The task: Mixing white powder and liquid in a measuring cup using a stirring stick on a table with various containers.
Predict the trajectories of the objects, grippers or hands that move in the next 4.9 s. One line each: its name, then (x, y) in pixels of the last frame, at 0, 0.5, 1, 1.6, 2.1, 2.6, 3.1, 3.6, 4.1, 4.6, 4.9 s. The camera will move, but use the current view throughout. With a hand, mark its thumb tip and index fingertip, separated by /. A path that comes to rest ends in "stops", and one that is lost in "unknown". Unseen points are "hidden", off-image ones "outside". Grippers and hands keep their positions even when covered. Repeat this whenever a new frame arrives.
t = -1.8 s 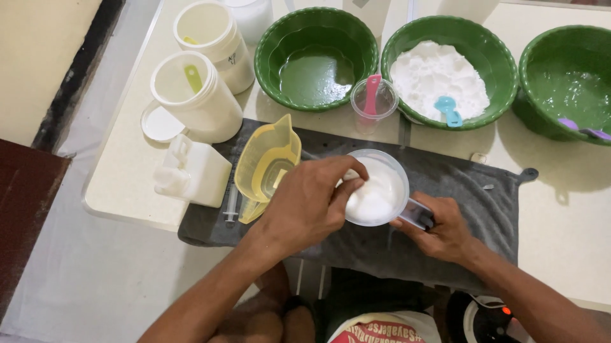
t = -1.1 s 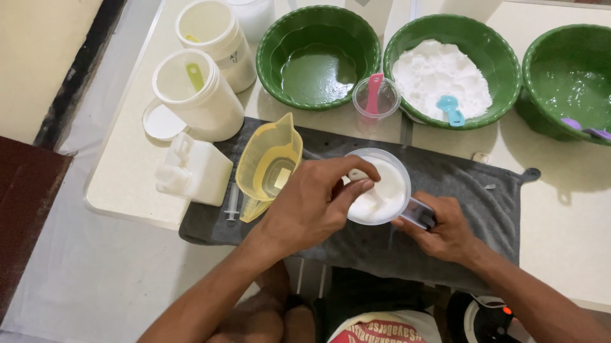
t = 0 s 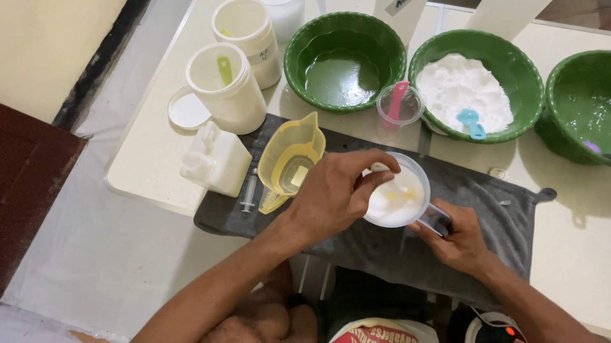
white stirring spatula with yellow tip: (393, 182) (380, 172) (385, 168) (375, 168) (387, 185) (368, 174) (391, 181) (378, 168) (381, 160) stops
light green plastic spoon: (225, 71) (225, 71) (225, 71) (225, 71) (225, 71) (225, 71) (225, 71) (225, 71) (227, 80) (230, 80) (230, 85)
left hand: (389, 174)/(397, 170) (378, 178)/(383, 178) (384, 160)/(392, 159) (381, 165)/(386, 162) (390, 174)/(397, 172) (374, 174)/(378, 172) (393, 170)/(399, 149) (396, 128)/(366, 116) (211, 67)/(240, 67) (209, 55)/(228, 74) (215, 56)/(208, 74)
right hand: (412, 220)/(424, 228) (411, 215)/(425, 228) (415, 207)/(426, 221) (411, 216)/(426, 225) (410, 217)/(422, 227) (411, 217)/(422, 227) (414, 218)/(426, 226) (416, 218)/(424, 223) (419, 217)/(423, 226) stops

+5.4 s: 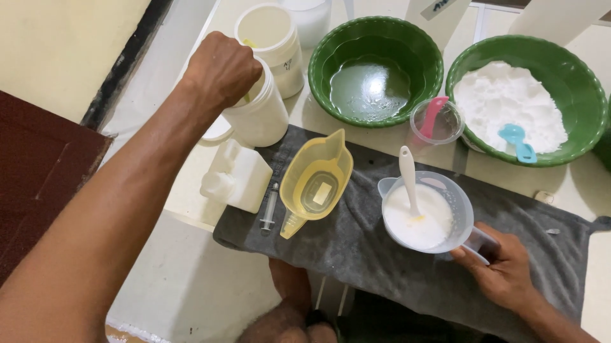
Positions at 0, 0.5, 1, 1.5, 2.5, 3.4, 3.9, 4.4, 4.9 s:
light green plastic spoon: (247, 97) (230, 62) (243, 84) (235, 83) (214, 81) (191, 87) (192, 86) (191, 86) (227, 92)
left hand: (222, 70)/(226, 87) (176, 48)/(188, 49) (215, 80)/(213, 63) (233, 88)/(232, 75) (194, 69)/(186, 96) (163, 77)/(164, 95) (165, 77)/(166, 94) (163, 77)/(162, 95) (213, 76)/(206, 87)

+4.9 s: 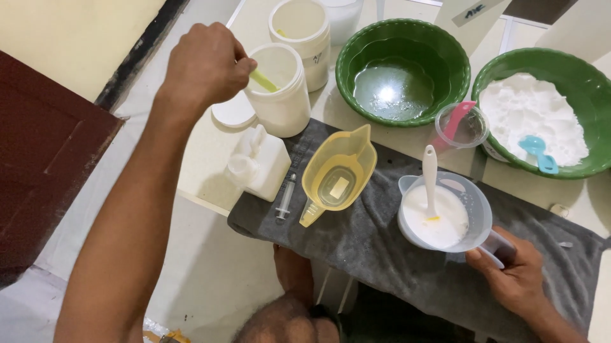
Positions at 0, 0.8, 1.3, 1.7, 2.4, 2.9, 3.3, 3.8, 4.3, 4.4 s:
light green plastic spoon: (262, 80) (272, 80) (246, 67) (254, 60) (416, 183) (426, 191) (442, 200) (461, 219) (430, 208) (439, 202)
left hand: (250, 63)/(242, 74) (269, 66)/(249, 83) (223, 52)/(219, 70) (230, 40)/(227, 63) (401, 153)/(399, 167) (411, 173)/(403, 180) (443, 213)/(418, 210) (449, 243)/(437, 224) (428, 228)/(408, 218) (423, 217)/(408, 206)
right hand: (470, 250)/(469, 255) (468, 249)/(471, 254) (467, 249)/(466, 251) (466, 249)/(464, 249) (461, 253)/(464, 254) (461, 253)/(460, 246) stops

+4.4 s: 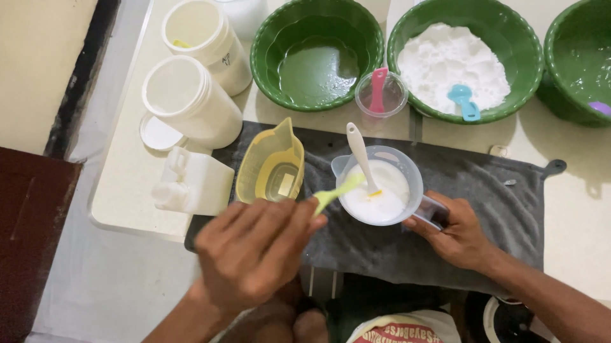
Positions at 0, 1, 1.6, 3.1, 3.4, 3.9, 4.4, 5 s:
light green plastic spoon: (336, 192) (181, 104) (190, 100) (196, 94) (191, 92) (184, 92) (185, 93) (179, 94)
left hand: (321, 212)/(309, 204) (179, 99)/(174, 100) (184, 93)/(178, 105) (187, 89)/(195, 92) (184, 87)/(187, 88) (176, 91)/(179, 96) (175, 87)/(174, 90) (179, 58)/(160, 71)

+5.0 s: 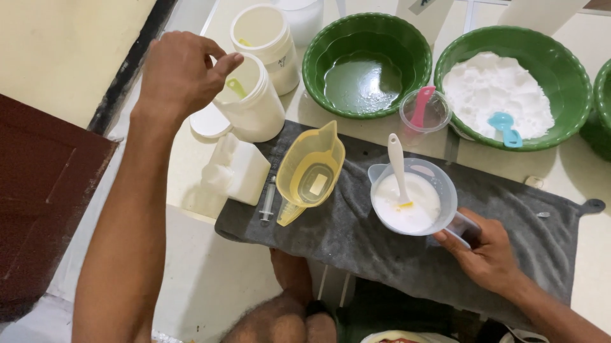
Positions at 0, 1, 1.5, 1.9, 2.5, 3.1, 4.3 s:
clear plastic measuring cup: (413, 196) (418, 202) (419, 201) (421, 202) (429, 205) (423, 202) (423, 198)
white stirring spatula with yellow tip: (398, 169) (396, 197) (394, 197) (397, 201) (403, 200) (409, 199) (398, 193)
left hand: (244, 56)/(224, 65) (369, 171)/(386, 171) (362, 181)/(375, 182) (367, 180)/(373, 184) (420, 210)/(424, 206) (410, 195)/(417, 193) (394, 181)/(409, 186)
right hand: (438, 233)/(437, 231) (440, 241)/(460, 246) (442, 239)/(456, 243) (442, 240)/(457, 244) (440, 244)/(462, 247) (440, 241)/(458, 245) (444, 231)/(458, 243)

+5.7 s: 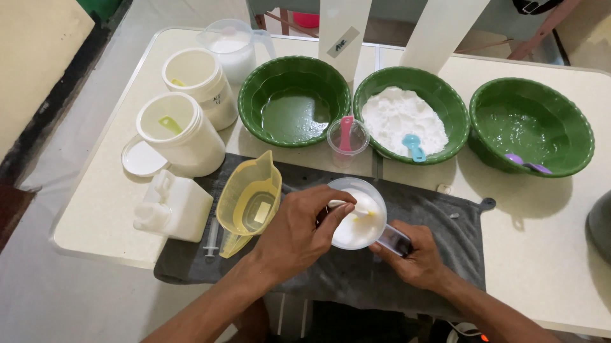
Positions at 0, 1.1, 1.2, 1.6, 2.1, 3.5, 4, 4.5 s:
white stirring spatula with yellow tip: (349, 209) (333, 205) (346, 206) (334, 208) (342, 214) (342, 210) (347, 213) (343, 218)
left hand: (351, 208)/(354, 205) (336, 200)/(343, 202) (342, 199)/(351, 197) (334, 201)/(341, 202) (338, 204)/(346, 204) (340, 200)/(348, 198) (343, 205)/(352, 203) (342, 210)/(350, 210)

